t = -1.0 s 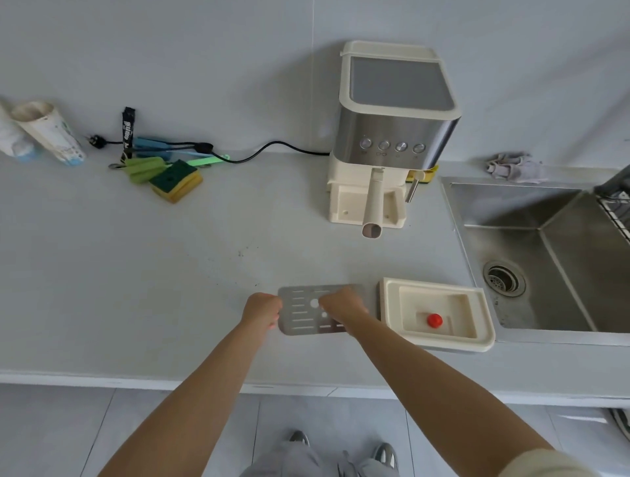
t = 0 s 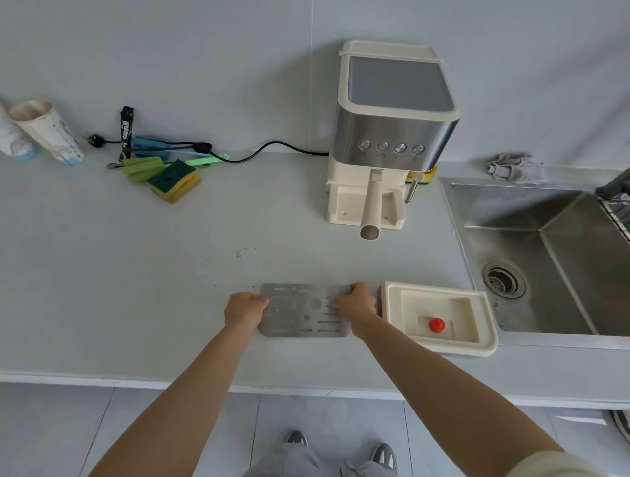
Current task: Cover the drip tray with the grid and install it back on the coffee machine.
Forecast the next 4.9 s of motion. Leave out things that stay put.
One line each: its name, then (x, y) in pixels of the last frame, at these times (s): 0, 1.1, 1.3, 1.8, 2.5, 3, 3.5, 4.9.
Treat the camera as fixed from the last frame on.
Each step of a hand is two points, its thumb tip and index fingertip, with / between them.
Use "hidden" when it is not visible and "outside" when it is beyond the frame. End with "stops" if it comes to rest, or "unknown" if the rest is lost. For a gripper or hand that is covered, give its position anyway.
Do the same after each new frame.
slotted metal grid: (305, 310) (445, 320) (443, 317) (436, 317) (438, 317) (436, 315) (393, 255) (365, 209)
cream plastic drip tray: (438, 319) (438, 319) (438, 319) (438, 319) (436, 321) (434, 319) (392, 259) (365, 214)
left hand: (264, 299)/(263, 303) (403, 307)/(392, 308) (403, 305)/(392, 307) (394, 302)/(384, 299) (421, 358)/(397, 304) (415, 357)/(387, 292) (372, 290)/(349, 235) (345, 232)/(328, 194)
right hand: (339, 301)/(346, 292) (473, 312)/(501, 314) (471, 309)/(498, 309) (467, 305)/(488, 307) (458, 356)/(478, 298) (458, 348)/(479, 287) (414, 287)/(426, 237) (380, 231)/(391, 206)

